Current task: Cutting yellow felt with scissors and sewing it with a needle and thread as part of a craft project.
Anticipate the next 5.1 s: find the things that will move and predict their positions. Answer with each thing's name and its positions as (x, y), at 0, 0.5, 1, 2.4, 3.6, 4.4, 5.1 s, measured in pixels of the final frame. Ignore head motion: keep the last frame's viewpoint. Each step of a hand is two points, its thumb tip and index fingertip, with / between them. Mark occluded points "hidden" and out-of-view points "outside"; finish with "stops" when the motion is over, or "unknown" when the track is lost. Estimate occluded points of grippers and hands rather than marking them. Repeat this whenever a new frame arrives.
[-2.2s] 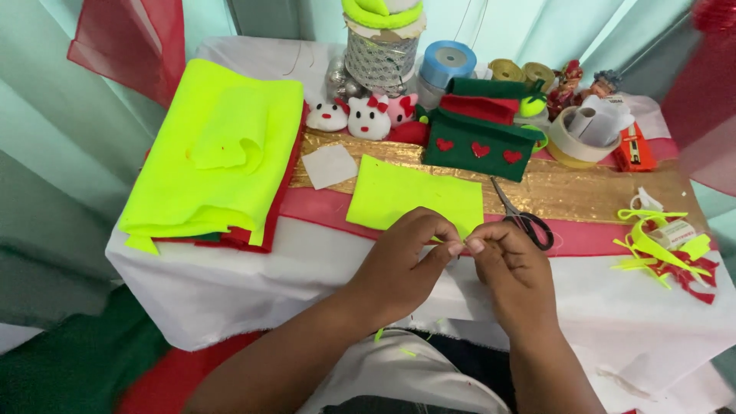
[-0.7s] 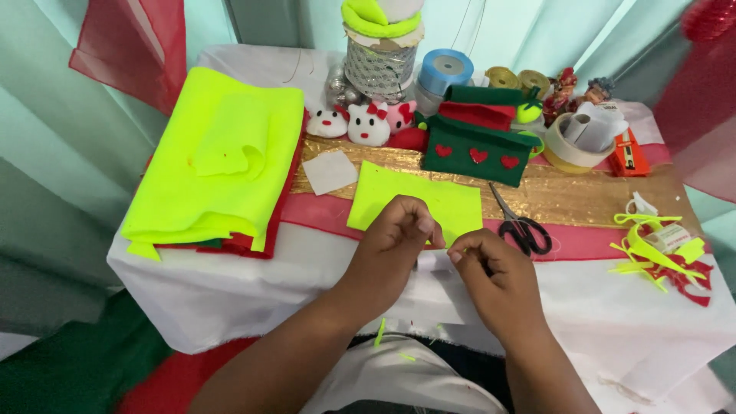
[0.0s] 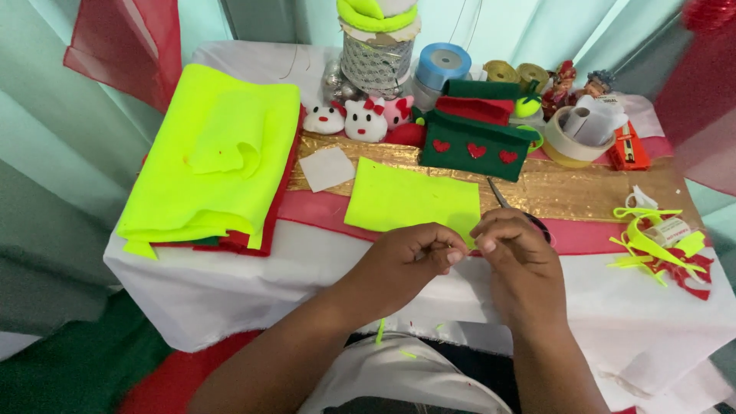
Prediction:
thin pale sewing thread: (470, 252) (463, 244) stops
left hand: (457, 251)/(464, 253) (445, 237)/(453, 241) (446, 239)/(453, 244) (449, 237)/(454, 248) (445, 233)/(459, 234) (457, 247)/(463, 252) (447, 237)/(448, 246)
right hand: (486, 237)/(484, 244) (472, 246)/(479, 240) (453, 253)/(459, 236) (454, 252)/(450, 249) (470, 244)/(469, 241) (472, 248)/(470, 244) (471, 256)/(465, 256)

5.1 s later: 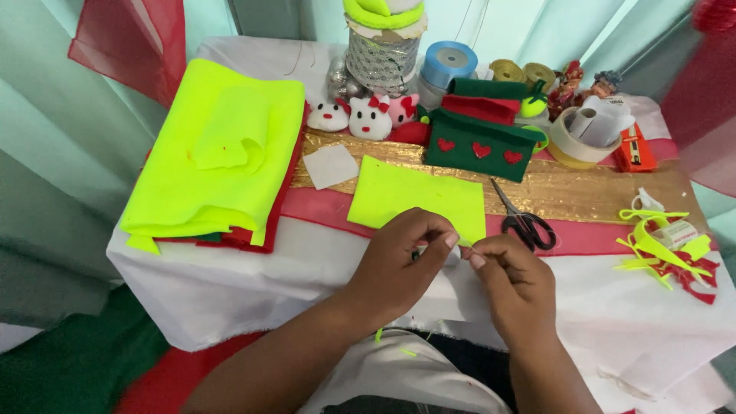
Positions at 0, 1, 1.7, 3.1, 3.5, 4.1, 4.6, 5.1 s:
thin pale sewing thread: (463, 246) (473, 242) (473, 236) (489, 242) (494, 233) (481, 236) stops
left hand: (452, 237)/(453, 246) (455, 241)/(459, 248) (460, 228)/(460, 238) (480, 249)/(485, 245) (473, 236)/(477, 238) (473, 235)/(478, 237) (472, 235)/(478, 236) (466, 228)/(472, 231)
right hand: (475, 257)/(470, 256) (477, 256)/(498, 218) (487, 250)/(487, 250) (497, 238)/(501, 234) (517, 228)/(526, 219) (482, 238)/(487, 234) (485, 239)/(487, 236) (475, 243)/(481, 239)

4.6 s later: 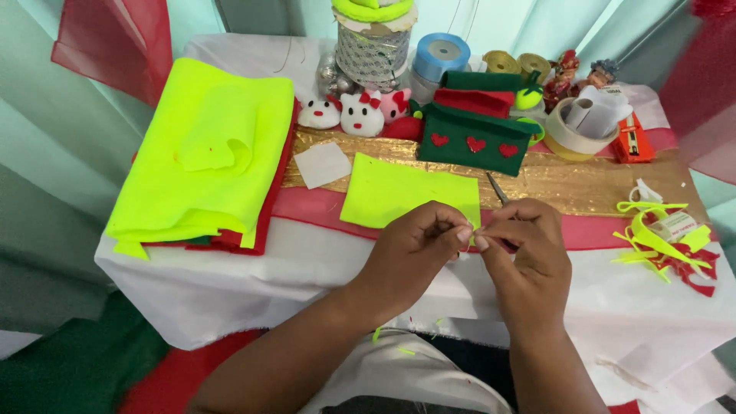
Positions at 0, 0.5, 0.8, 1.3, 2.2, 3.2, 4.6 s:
left hand: (462, 232)/(469, 232) (457, 224)/(463, 227) (459, 224)/(465, 229) (460, 226)/(465, 230) (457, 229)/(465, 215) (463, 238)/(468, 244) (466, 239)/(470, 242)
right hand: (476, 235)/(479, 232) (466, 239)/(472, 235) (466, 239)/(469, 237) (462, 237)/(470, 236) (480, 230)/(484, 231) (501, 233)/(498, 229) (536, 223)/(525, 216)

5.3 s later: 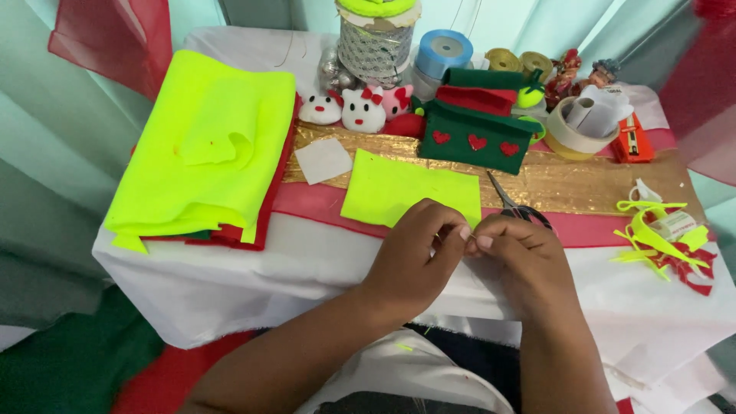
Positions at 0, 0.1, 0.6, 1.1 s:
left hand: (464, 229)/(465, 232) (459, 227)/(463, 232) (451, 220)/(456, 226) (454, 222)/(455, 231)

